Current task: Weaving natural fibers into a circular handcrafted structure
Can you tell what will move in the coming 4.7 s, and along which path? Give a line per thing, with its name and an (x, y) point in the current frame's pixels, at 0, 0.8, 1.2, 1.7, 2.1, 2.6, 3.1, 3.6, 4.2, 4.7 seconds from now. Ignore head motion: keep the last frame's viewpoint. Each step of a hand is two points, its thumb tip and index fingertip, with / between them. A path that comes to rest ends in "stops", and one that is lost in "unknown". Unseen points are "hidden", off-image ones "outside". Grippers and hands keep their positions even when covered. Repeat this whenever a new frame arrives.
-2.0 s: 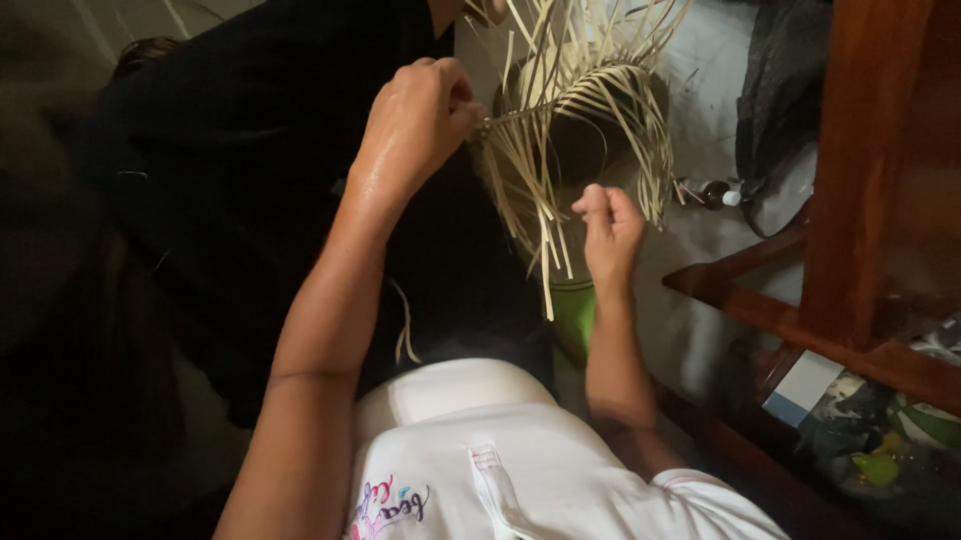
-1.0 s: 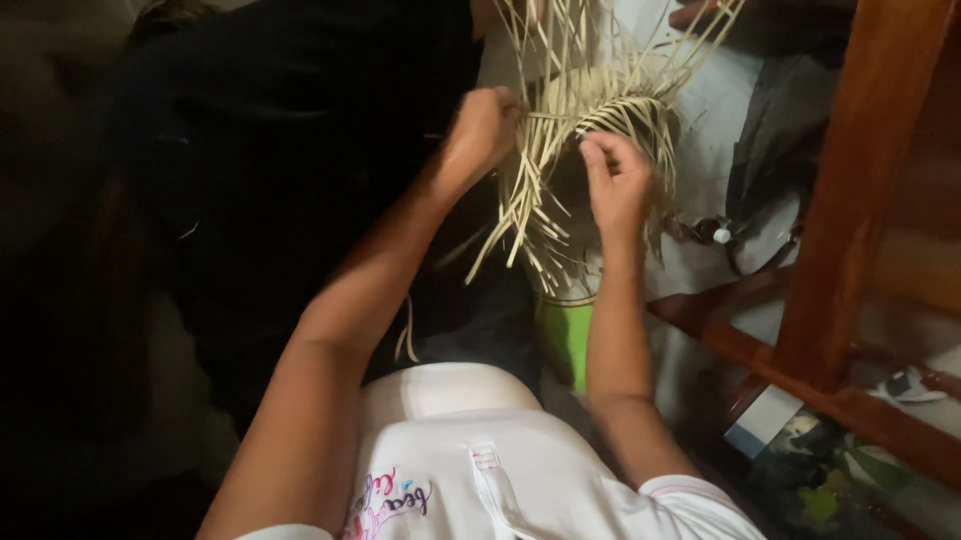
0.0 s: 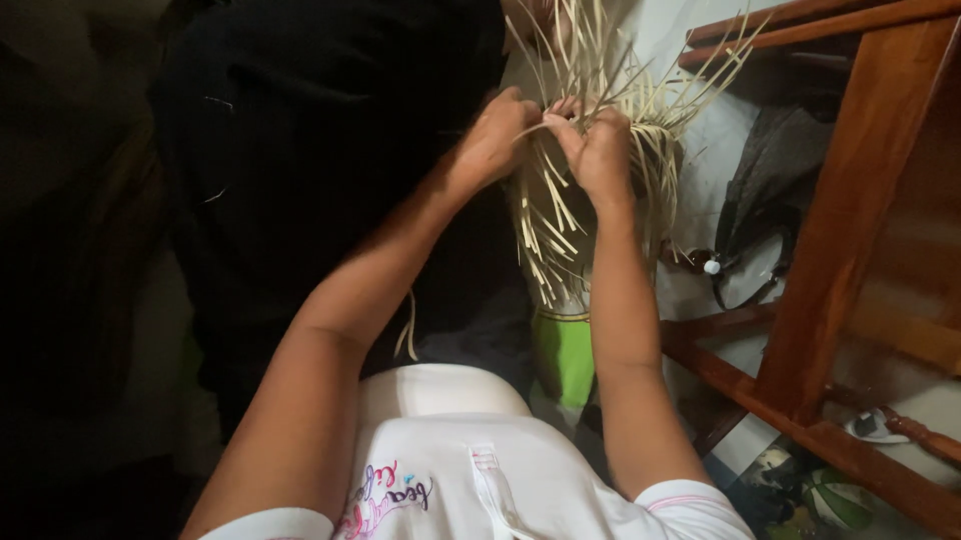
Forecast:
left hand: (533, 135)/(534, 132) (542, 118)/(542, 119) (537, 128)/(543, 125) (545, 131)/(551, 132) (546, 132)/(545, 135) (554, 121)/(540, 122) (544, 133)/(547, 112) (551, 122)/(545, 134) (546, 133)/(545, 136) (542, 126)/(546, 123)
right hand: (548, 118)/(555, 116) (551, 134)/(548, 133) (559, 108)/(562, 98) (560, 103)/(563, 116) (594, 72)/(591, 67) (563, 112)/(572, 116) (571, 96)/(565, 91) (559, 146)/(565, 132) (557, 130)/(565, 132) (555, 118)/(580, 129)

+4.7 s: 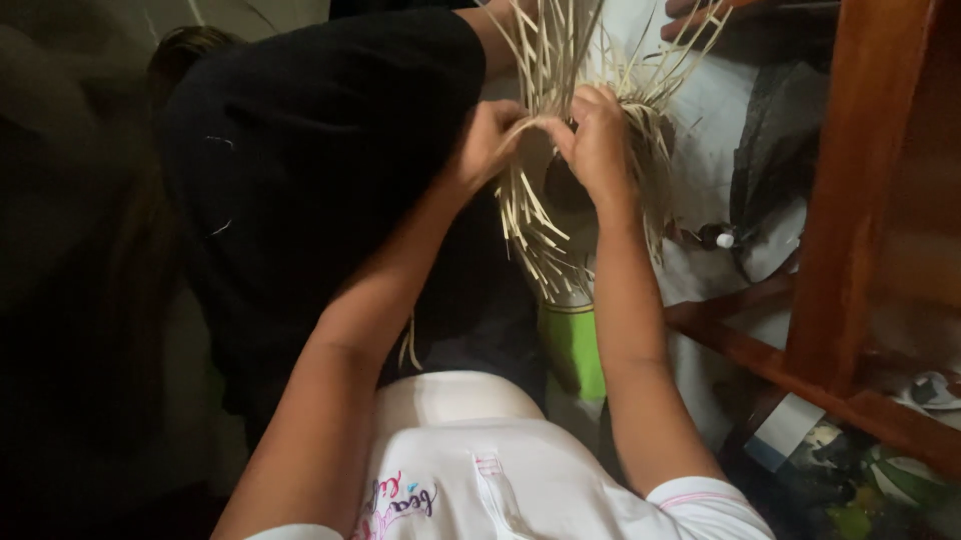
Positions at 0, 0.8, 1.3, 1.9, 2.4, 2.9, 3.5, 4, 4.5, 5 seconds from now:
partly woven straw basket with loose strands: (590, 145) (596, 144) (599, 148) (625, 152) (629, 154) (624, 154) (625, 157) (628, 160) (642, 161) (643, 159)
left hand: (527, 129)/(532, 125) (534, 132)/(537, 123) (546, 120)/(548, 130) (563, 138)/(555, 138) (566, 141)/(564, 141) (561, 131)/(560, 128) (573, 140)/(568, 142) (564, 126)/(560, 135) (563, 144)/(576, 129) (576, 142)/(583, 136)
right hand: (536, 121)/(562, 127) (553, 93)/(549, 96) (559, 125)/(564, 126) (580, 114)/(596, 120) (588, 88)/(592, 100) (577, 117)/(580, 126) (591, 103)/(595, 99) (582, 130)/(598, 135) (606, 103)/(615, 114) (610, 111)/(613, 117)

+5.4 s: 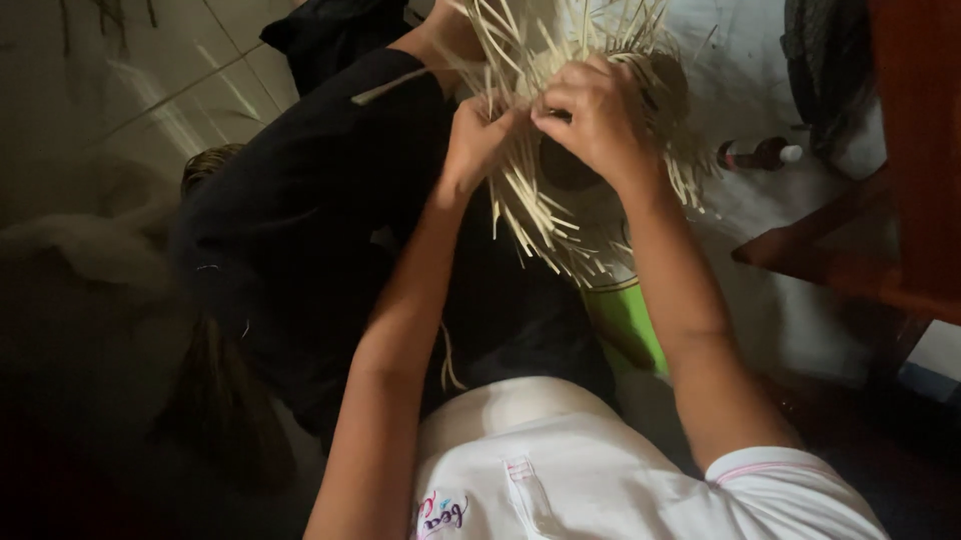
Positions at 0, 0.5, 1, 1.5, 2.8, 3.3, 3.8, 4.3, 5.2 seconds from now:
partly woven straw basket with loose strands: (590, 111) (598, 115) (605, 117) stops
left hand: (518, 111)/(522, 115) (525, 119)/(527, 121) (536, 123)/(534, 126) (537, 126)/(534, 125) (547, 129)/(543, 115) (545, 113)/(532, 109) (549, 122)/(542, 119) (557, 122)/(551, 119) (540, 114)/(517, 77)
right hand: (538, 117)/(547, 112) (554, 105)/(551, 110) (555, 112)/(554, 126) (554, 66)/(555, 70) (550, 106)/(569, 101) (571, 157)/(567, 163) (583, 153)/(585, 138) (588, 54)/(577, 78) (550, 122)/(562, 116)

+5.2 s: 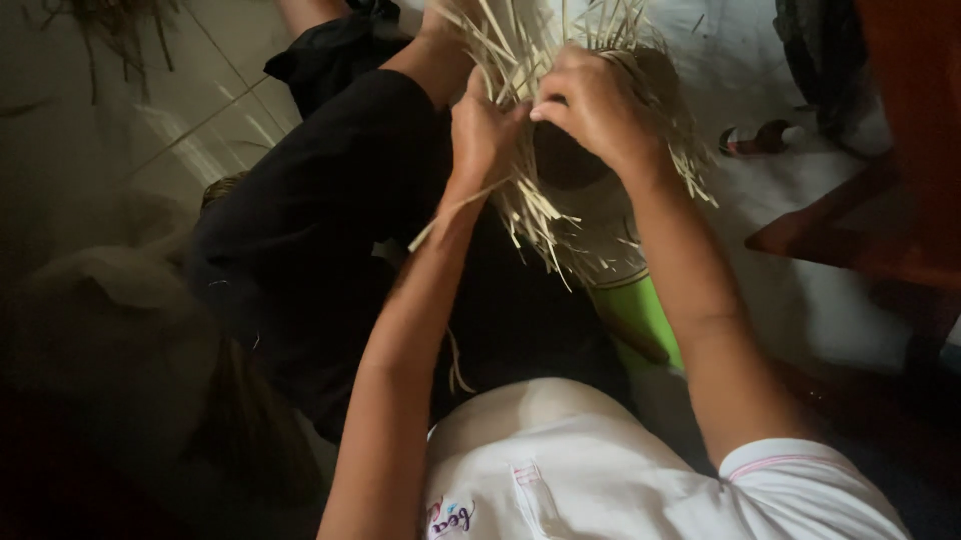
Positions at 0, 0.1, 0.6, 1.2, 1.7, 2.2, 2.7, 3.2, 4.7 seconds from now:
partly woven straw basket with loose strands: (589, 111) (588, 112) (586, 109) (576, 96) (564, 104) (559, 112) stops
left hand: (526, 108)/(500, 73) (518, 111)/(484, 68) (482, 132)/(473, 129) (471, 114)/(475, 108) (466, 116)/(471, 114) (469, 115)/(468, 110) (471, 118)/(477, 113) (474, 119)/(474, 110) (481, 117)/(481, 114)
right hand: (535, 115)/(546, 109) (528, 108)/(516, 111) (453, 189)/(458, 190) (540, 138)/(517, 92) (478, 103)/(478, 93) (470, 103)/(475, 95) (467, 116)/(473, 109) (464, 105)/(465, 98) (477, 107)/(485, 107)

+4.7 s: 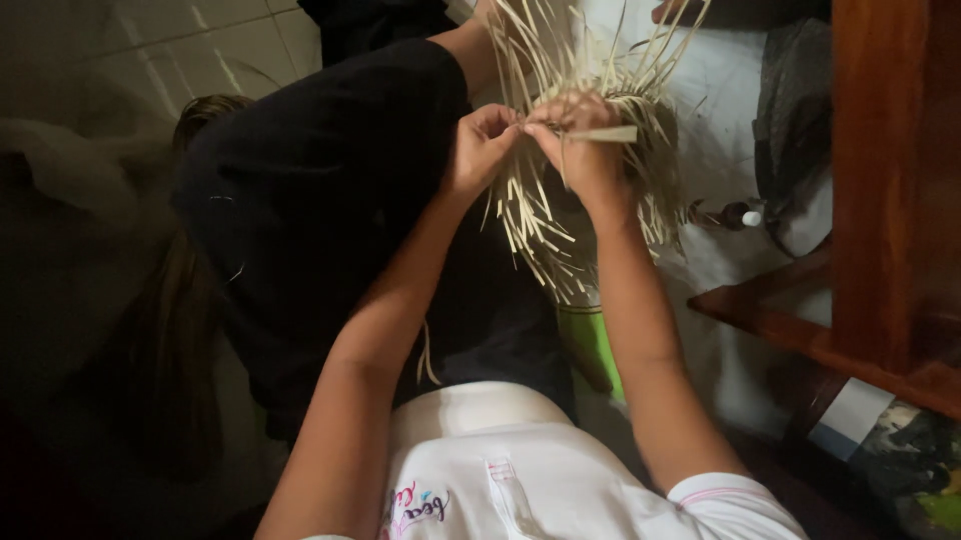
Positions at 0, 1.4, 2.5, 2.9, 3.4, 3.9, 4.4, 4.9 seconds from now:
partly woven straw basket with loose strands: (595, 150) (605, 151) (612, 150) stops
left hand: (516, 131)/(517, 129) (546, 127)/(548, 126) (556, 129)/(555, 129) (557, 129)/(565, 124) (557, 135)/(566, 126) (565, 133)/(575, 122) (572, 134)/(566, 125) (575, 125)/(560, 127)
right hand: (527, 121)/(534, 124) (560, 131)/(555, 139) (591, 133)/(573, 133) (594, 111)/(592, 101) (601, 95)/(598, 111) (593, 119)/(600, 110) (602, 114)/(619, 97) (606, 159)/(610, 147)

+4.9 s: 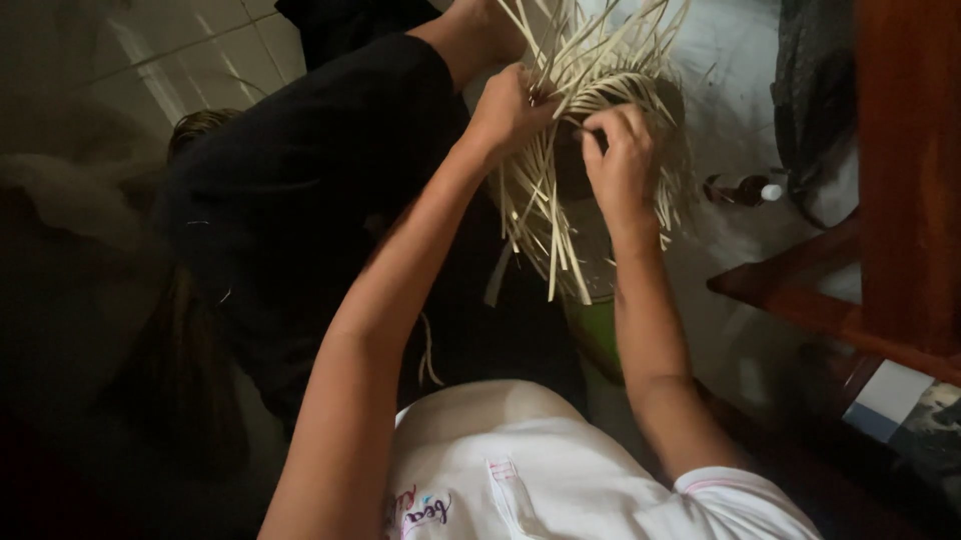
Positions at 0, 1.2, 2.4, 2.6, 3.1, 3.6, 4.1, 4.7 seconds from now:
partly woven straw basket with loose strands: (596, 126) (601, 133) (613, 132) (609, 135) (585, 138) (577, 140) (569, 141) (553, 155)
left hand: (555, 106)/(541, 110) (546, 73)/(526, 81) (538, 65)/(499, 25) (499, 115)/(494, 112) (561, 158)/(561, 161) (535, 103)/(535, 102) (523, 305)/(564, 223) (428, 119)/(411, 115)
right hand: (589, 139)/(591, 126) (543, 222)/(531, 220) (572, 111)/(552, 88) (534, 147)/(541, 93) (541, 121)/(540, 91) (587, 135)/(564, 110) (627, 101)/(634, 75) (590, 126)/(585, 107)

